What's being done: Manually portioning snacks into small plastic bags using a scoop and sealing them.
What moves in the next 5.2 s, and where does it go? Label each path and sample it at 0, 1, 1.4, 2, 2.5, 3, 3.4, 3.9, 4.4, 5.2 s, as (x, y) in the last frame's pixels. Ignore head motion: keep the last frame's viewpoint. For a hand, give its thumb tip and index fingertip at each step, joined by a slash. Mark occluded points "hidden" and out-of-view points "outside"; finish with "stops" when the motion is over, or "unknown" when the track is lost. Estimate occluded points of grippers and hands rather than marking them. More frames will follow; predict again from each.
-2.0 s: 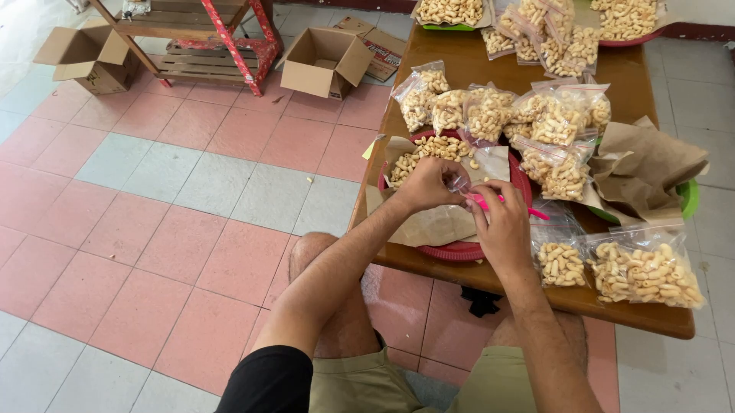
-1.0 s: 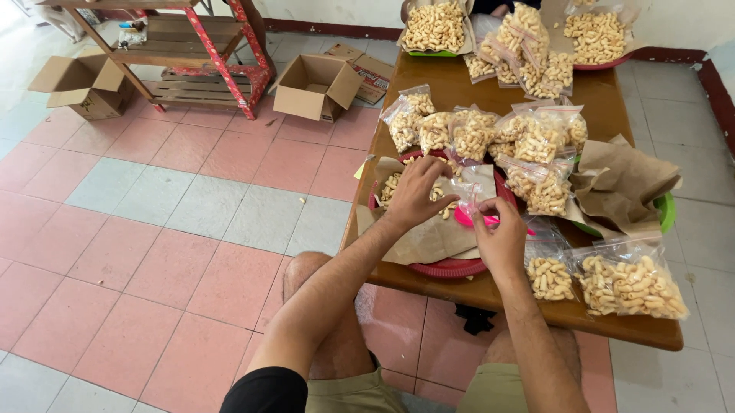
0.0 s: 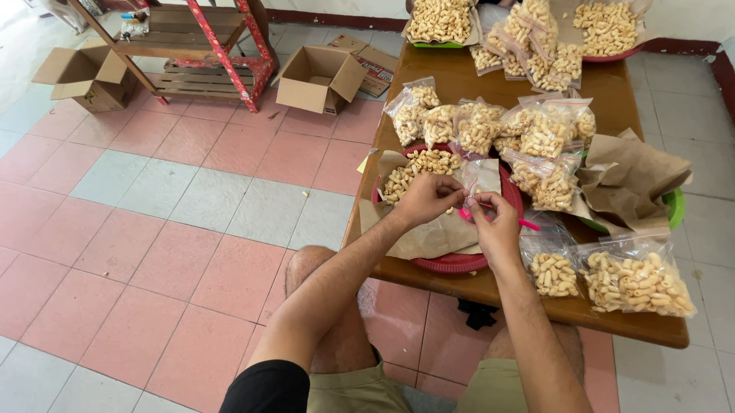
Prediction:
small clear zip bag: (475, 184) (480, 186) (478, 193) (466, 209) (464, 212) (453, 209) (462, 192) (467, 192) (468, 193) (431, 186)
left hand: (463, 191)/(467, 192) (464, 202)/(454, 201) (463, 205)/(451, 202) (470, 237)/(482, 181) (467, 238)/(478, 187) (441, 207)/(442, 191) (431, 156)/(434, 175) (442, 177)/(440, 174) (440, 179)/(433, 134) (444, 198)/(442, 165)
right hand: (469, 200)/(470, 198) (476, 206)/(484, 204) (490, 205)/(496, 208) (476, 210)/(482, 208) (469, 227)/(474, 193) (470, 232)/(485, 193) (472, 220)/(493, 183) (481, 222)/(503, 183) (484, 220)/(502, 183) (503, 206)/(499, 191)

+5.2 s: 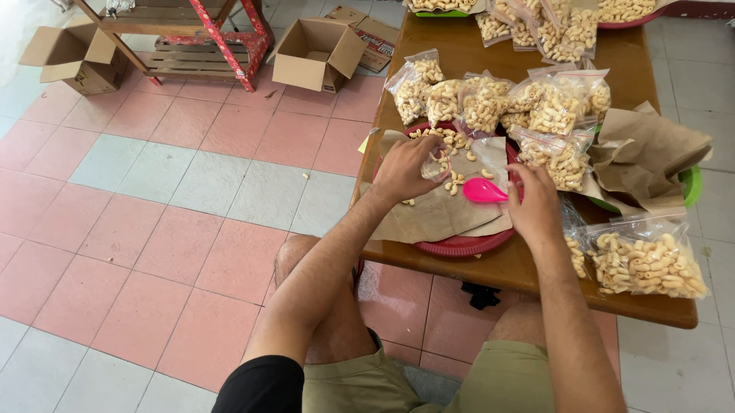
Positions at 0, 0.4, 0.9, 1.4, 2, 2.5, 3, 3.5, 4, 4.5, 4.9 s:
pink plastic scoop: (488, 192) (485, 190) (450, 182) (417, 196) (455, 148) (450, 143) (471, 139) (427, 196) (418, 191) (510, 181) (482, 168)
small clear zip bag: (434, 168) (418, 170) (412, 165) (410, 164) (423, 162) (424, 163) (419, 153) (410, 143) (406, 145) (406, 147) (409, 142)
left hand: (447, 180)/(445, 145) (430, 180)/(425, 148) (422, 179)/(415, 147) (418, 179)/(415, 145) (434, 175)/(419, 148) (454, 170)/(433, 148) (443, 165)/(430, 143) (433, 152)/(419, 131) stops
right hand: (509, 187)/(505, 171) (505, 203)/(500, 192) (470, 191)/(463, 184) (429, 204)/(424, 196) (482, 171)/(478, 151) (483, 159)/(473, 141) (500, 161)/(493, 143) (447, 208)/(442, 202) (433, 207)/(427, 196) (531, 193)/(529, 192) (505, 182)/(502, 180)

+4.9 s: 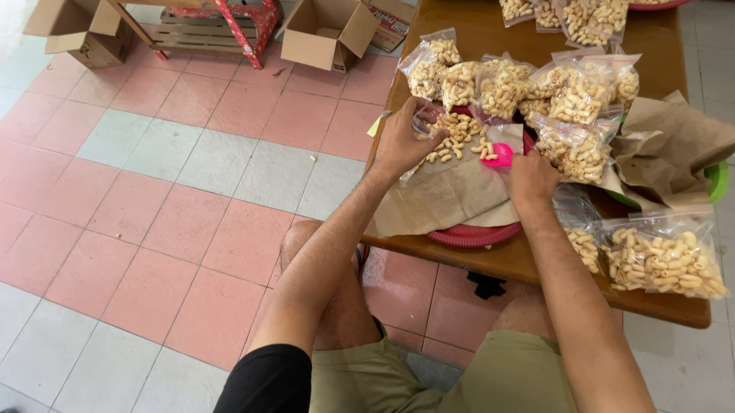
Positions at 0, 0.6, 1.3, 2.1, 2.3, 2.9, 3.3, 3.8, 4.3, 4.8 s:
pink plastic scoop: (498, 156) (449, 161) (471, 122) (439, 200) (432, 179) (474, 120) (475, 110) (456, 156) (469, 146) (473, 119)
small clear zip bag: (424, 126) (424, 126) (437, 141) (421, 117) (421, 119) (427, 136) (435, 133) (428, 128) (432, 132) (441, 140)
left hand: (446, 137)/(432, 112) (446, 135)/(432, 110) (460, 157)/(441, 128) (446, 127)/(429, 104) (446, 129)/(430, 105) (448, 147)/(431, 123) (459, 148)/(446, 122) (452, 141)/(441, 116) (450, 148)/(440, 122) (462, 158)/(447, 130)
right hand: (520, 171)/(516, 169) (465, 165)/(460, 160) (498, 141)/(493, 127) (459, 199)/(453, 198) (450, 184)/(446, 186) (495, 141)/(493, 125) (504, 128)/(496, 109) (476, 168)/(474, 166) (487, 162)/(483, 152) (506, 136)/(493, 118)

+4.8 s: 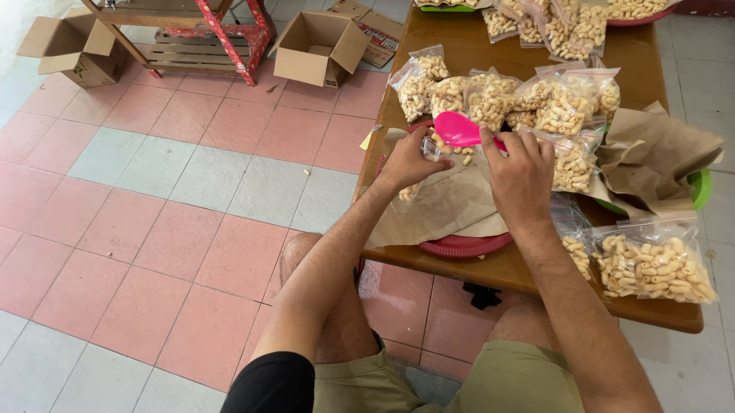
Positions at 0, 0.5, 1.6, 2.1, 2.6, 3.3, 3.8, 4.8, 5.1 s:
pink plastic scoop: (461, 131) (488, 169) (460, 125) (442, 197) (451, 160) (470, 130) (462, 134) (458, 139) (431, 127)
small clear zip bag: (431, 151) (417, 138) (426, 148) (409, 140) (404, 136) (429, 152) (432, 154) (394, 122) (394, 122)
left hand: (452, 169)/(436, 142) (450, 142)/(435, 120) (450, 162)/(434, 136) (435, 145)/(421, 121) (429, 144)/(415, 122) (451, 170)/(439, 143) (454, 170)/(440, 141) (415, 119)/(392, 102) (415, 117)/(393, 100)
right hand: (493, 147)/(480, 130) (509, 178)/(507, 180) (493, 140)/(481, 125) (465, 198)/(458, 197) (464, 171)/(459, 166) (502, 151)/(492, 131) (497, 146)/(483, 131) (478, 145)/(474, 134) (448, 130)/(443, 122)

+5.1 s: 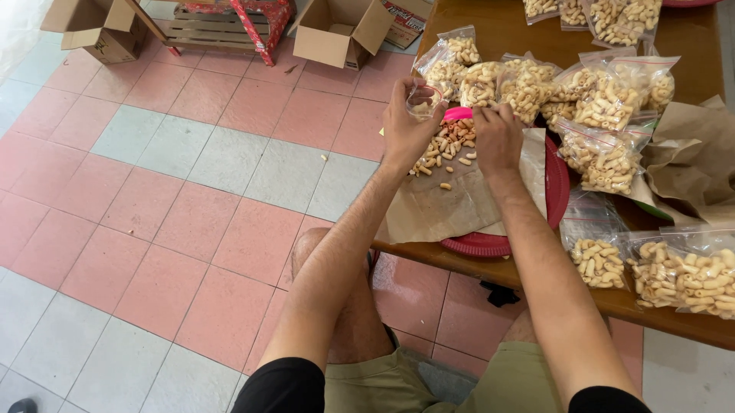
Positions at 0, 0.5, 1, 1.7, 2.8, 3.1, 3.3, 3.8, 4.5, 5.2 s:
pink plastic scoop: (459, 114) (476, 144) (529, 144) (492, 152) (479, 177) (448, 191) (469, 175) (501, 126) (450, 182) (504, 146)
small clear zip bag: (423, 108) (426, 107) (430, 107) (451, 128) (443, 120) (443, 124) (447, 124) (462, 142) (448, 124) (436, 124)
left hand: (446, 103)/(423, 83) (452, 106)/(429, 83) (453, 111)/(432, 89) (470, 143)/(453, 116) (474, 128)/(453, 100) (472, 131)/(454, 102) (471, 134)/(457, 107) (486, 160)/(472, 123) (472, 115)/(457, 94) (464, 122)/(442, 95)
right hand: (478, 117)/(473, 108) (494, 147)/(492, 140) (543, 160)/(540, 164) (520, 158)/(516, 155) (494, 190)/(492, 189) (469, 194)/(467, 192) (496, 190)/(493, 186) (529, 143)/(530, 134) (473, 177)/(472, 181) (514, 167)/(508, 162)

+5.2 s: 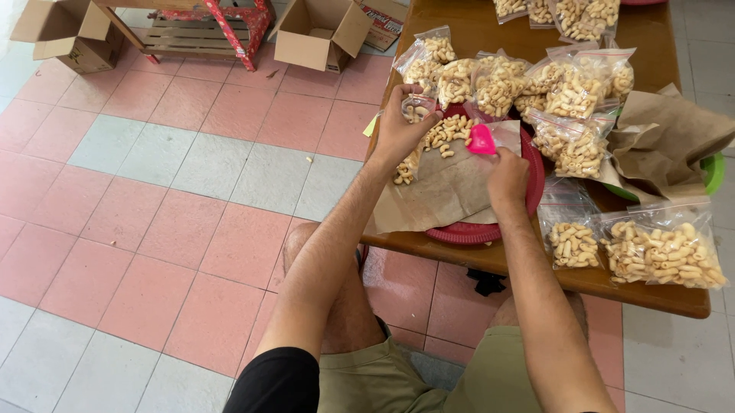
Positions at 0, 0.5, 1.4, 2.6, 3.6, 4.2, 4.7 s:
pink plastic scoop: (482, 141) (448, 153) (494, 109) (471, 148) (459, 185) (427, 184) (464, 155)
small clear zip bag: (416, 120) (418, 125) (442, 126) (426, 122) (440, 132) (437, 130) (426, 117)
left hand: (443, 118)/(420, 93) (446, 130)/(426, 101) (467, 140)/(451, 103) (445, 123)/(435, 94) (462, 138)/(467, 107) (461, 133)/(456, 117) (449, 126)/(432, 96)
right hand: (493, 161)/(487, 157) (472, 167)/(465, 161) (523, 140)/(517, 126) (494, 172)/(492, 157) (476, 192)/(472, 189) (451, 187)/(449, 186) (479, 175)/(475, 175)

